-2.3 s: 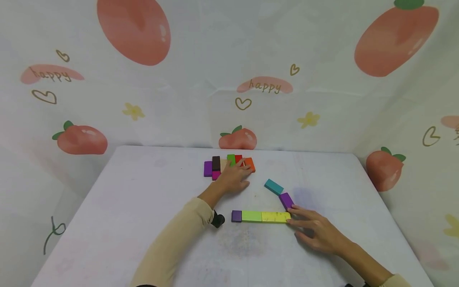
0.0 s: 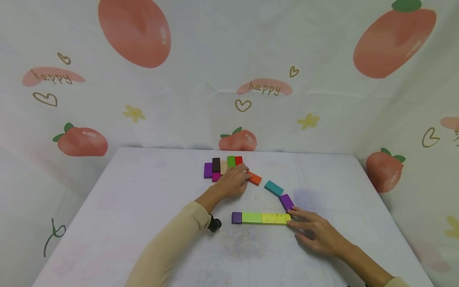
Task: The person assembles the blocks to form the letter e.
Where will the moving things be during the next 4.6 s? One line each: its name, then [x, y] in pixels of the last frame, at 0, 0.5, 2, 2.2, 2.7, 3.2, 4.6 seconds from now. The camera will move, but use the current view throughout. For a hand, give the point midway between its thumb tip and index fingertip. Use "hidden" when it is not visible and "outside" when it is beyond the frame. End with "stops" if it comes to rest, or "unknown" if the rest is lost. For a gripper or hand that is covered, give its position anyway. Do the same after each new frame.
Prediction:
left hand: [248, 180] [248, 183] [250, 186] [250, 186] [250, 186] [240, 184] [219, 191]

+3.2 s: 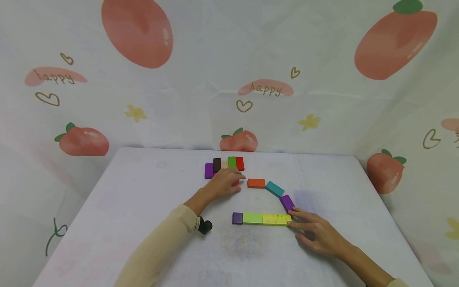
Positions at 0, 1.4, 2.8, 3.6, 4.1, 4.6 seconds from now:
left hand: [241, 184] [220, 191] [231, 167] [236, 171] [238, 174] [237, 178]

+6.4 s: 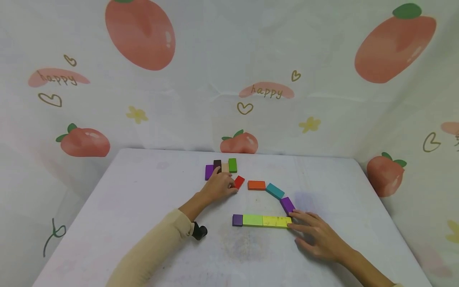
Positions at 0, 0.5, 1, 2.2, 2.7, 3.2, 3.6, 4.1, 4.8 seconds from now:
left hand: [234, 191] [235, 189] [233, 193] [235, 194] [236, 195] [236, 195] [236, 195] [229, 174] [232, 162]

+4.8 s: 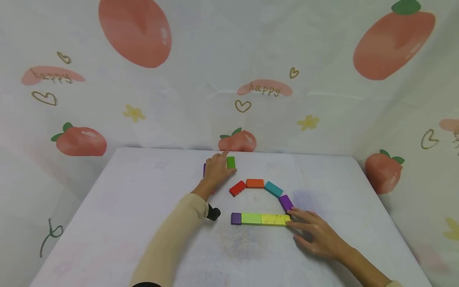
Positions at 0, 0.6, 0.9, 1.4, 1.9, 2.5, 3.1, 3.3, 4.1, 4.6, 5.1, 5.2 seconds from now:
green rectangular block: [231, 163] [231, 164] [232, 164] [237, 163] [234, 164] [227, 175] [222, 194] [219, 199] [222, 205] [224, 204] stops
left hand: [230, 161] [231, 161] [231, 161] [232, 161] [229, 159] [223, 174] [217, 193] [214, 199] [217, 211] [221, 210] stops

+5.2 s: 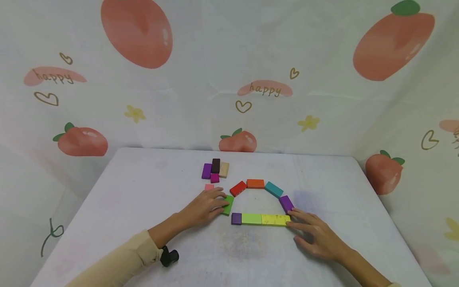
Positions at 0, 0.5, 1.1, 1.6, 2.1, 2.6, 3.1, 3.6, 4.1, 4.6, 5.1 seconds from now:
left hand: [224, 209] [225, 209] [226, 209] [226, 209] [222, 192] [223, 170] [224, 167] [224, 168] [225, 167] [222, 166] [217, 175]

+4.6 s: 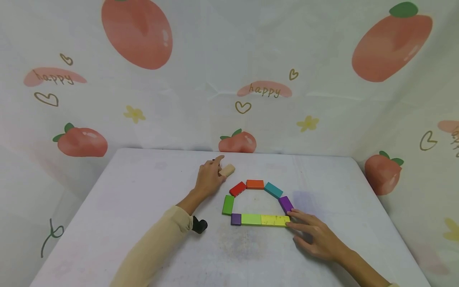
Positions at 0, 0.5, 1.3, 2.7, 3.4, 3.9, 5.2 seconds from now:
natural wood rectangular block: [227, 171] [221, 178] [214, 210] [219, 228] [224, 227] stops
left hand: [222, 167] [217, 176] [209, 211] [213, 230] [219, 231] stops

